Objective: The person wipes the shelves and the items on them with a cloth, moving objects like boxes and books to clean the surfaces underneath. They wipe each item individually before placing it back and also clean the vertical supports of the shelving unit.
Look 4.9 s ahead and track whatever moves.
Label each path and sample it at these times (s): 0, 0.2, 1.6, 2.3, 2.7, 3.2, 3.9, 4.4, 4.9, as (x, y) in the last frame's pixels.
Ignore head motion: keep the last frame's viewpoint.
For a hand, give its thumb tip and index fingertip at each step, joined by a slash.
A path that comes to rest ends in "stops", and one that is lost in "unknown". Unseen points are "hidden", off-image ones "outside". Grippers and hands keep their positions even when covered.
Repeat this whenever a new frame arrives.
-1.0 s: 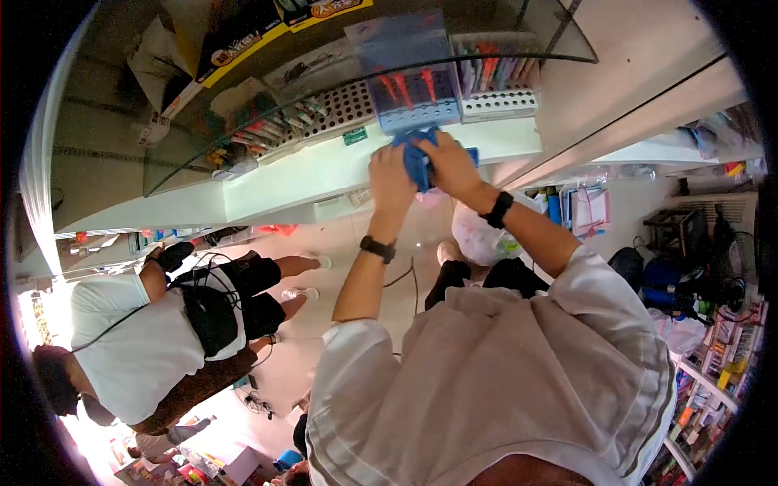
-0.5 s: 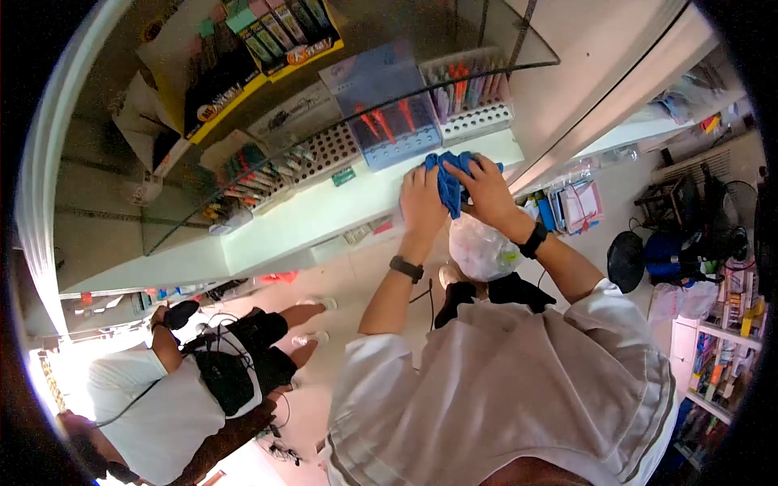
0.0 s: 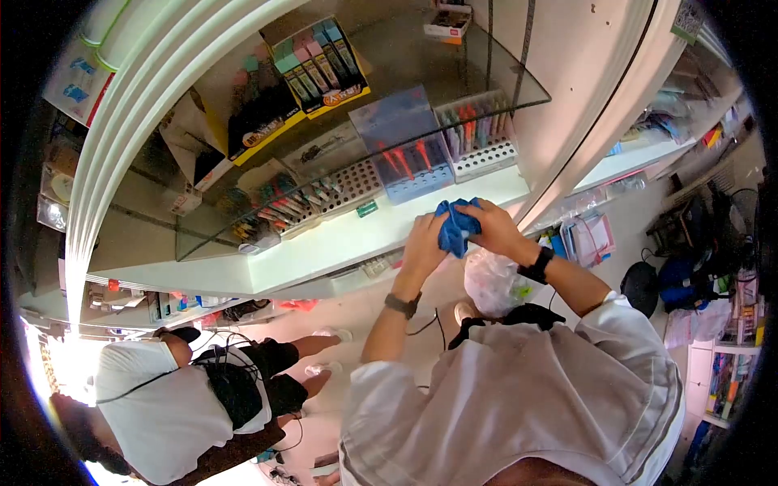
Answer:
blue cleaning cloth: (457, 226) (428, 208) (300, 200) (197, 260) (252, 226) (192, 259) (278, 209) (584, 140) (644, 130)
left hand: (447, 244)/(446, 212) (414, 226)/(411, 196) (298, 214)/(290, 196) (214, 246)/(189, 251) (260, 223)/(243, 220) (213, 254)/(199, 258) (294, 197)/(273, 199) (573, 140)/(565, 114) (630, 128)/(634, 107)
right hand: (469, 235)/(455, 204) (454, 218)/(430, 188) (321, 197)/(293, 179) (209, 259)/(204, 250) (266, 224)/(243, 207) (196, 267)/(183, 251) (299, 203)/(302, 191) (596, 162)/(601, 122) (648, 143)/(663, 114)

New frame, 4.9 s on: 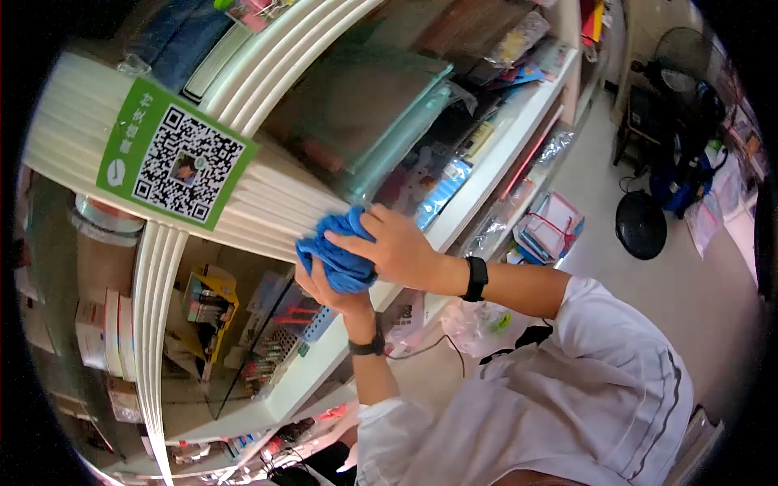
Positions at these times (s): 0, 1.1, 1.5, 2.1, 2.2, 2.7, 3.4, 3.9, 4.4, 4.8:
blue cleaning cloth: (340, 250) (514, 144) (522, 153) (487, 187) (494, 176) (506, 168) (453, 226) (473, 203) (514, 139) (526, 142)
left hand: (346, 245)/(313, 246) (513, 170)/(503, 142) (520, 175)/(511, 147) (488, 207)/(472, 186) (496, 194)/(481, 174) (509, 190)/(497, 167) (461, 245)/(441, 222) (481, 216)/(464, 201) (517, 153)/(505, 137) (528, 152)/(517, 139)
right hand: (362, 250)/(326, 235) (533, 149)/(513, 130) (538, 153)/(519, 139) (505, 183)/(484, 175) (511, 172)/(491, 162) (520, 163)/(497, 155) (467, 223)/(453, 218) (487, 206)/(480, 203) (526, 143)/(515, 138) (535, 144)/(529, 142)

